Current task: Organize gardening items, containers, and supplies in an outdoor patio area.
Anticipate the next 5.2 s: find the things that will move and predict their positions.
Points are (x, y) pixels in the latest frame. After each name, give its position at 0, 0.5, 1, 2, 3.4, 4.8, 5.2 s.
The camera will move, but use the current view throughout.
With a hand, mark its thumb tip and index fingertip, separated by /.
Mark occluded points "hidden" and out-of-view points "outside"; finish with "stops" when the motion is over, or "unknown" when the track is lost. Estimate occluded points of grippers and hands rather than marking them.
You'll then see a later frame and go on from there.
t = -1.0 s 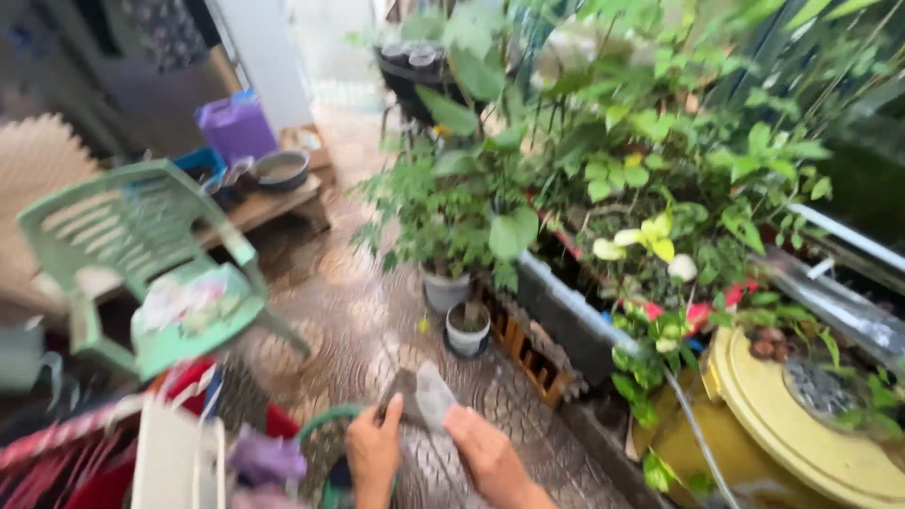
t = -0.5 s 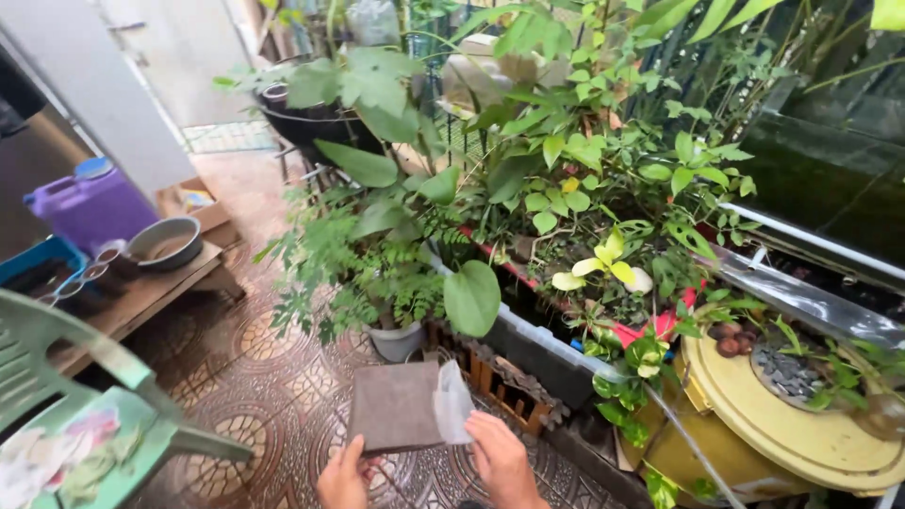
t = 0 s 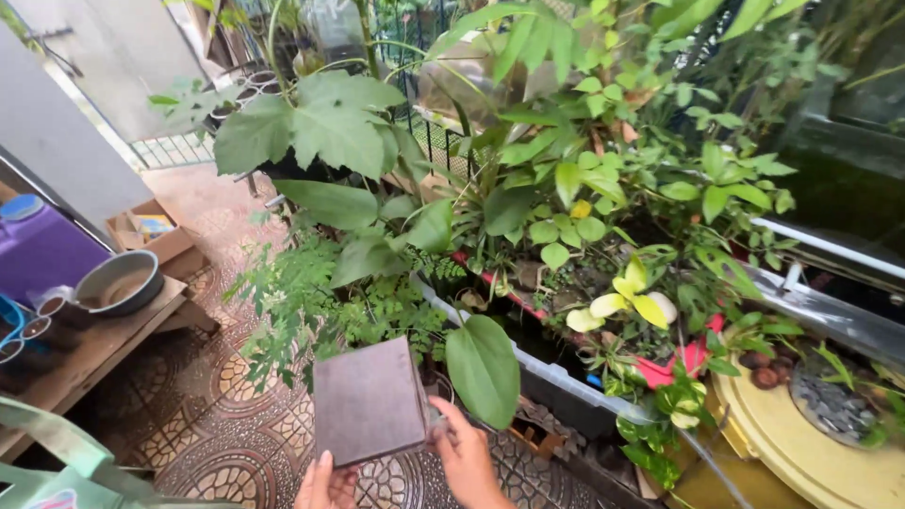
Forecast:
brown square tile: (369, 402) (293, 380) (350, 315) outside (794, 466) (803, 459) (801, 460)
translucent mesh piece: (431, 411) (339, 371) hidden hidden outside outside (828, 448)
left hand: (324, 455)/(328, 441) (247, 427)/(255, 419) (294, 331)/(304, 325) (726, 485)/(720, 482) (769, 461)/(757, 452) (794, 472)/(774, 441) (763, 451)/(744, 430)
right hand: (436, 431)/(432, 394) (349, 388)/(336, 389) (364, 327)/(360, 326) outside outside outside (845, 485)/(835, 463)

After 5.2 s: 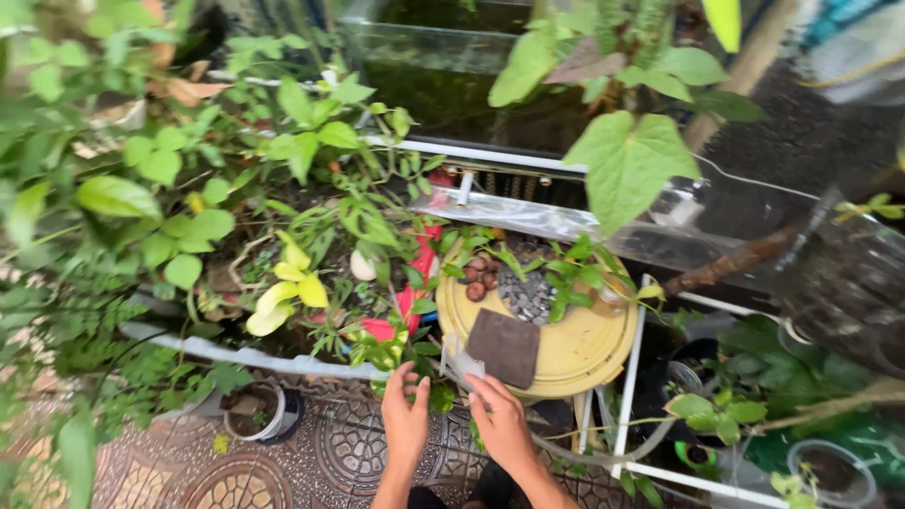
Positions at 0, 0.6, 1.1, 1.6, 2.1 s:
translucent mesh piece: (461, 362) (256, 495) outside outside outside
left hand: (427, 381)/(415, 364) outside outside outside outside
right hand: (472, 393)/(468, 373) outside/(269, 502) outside outside outside

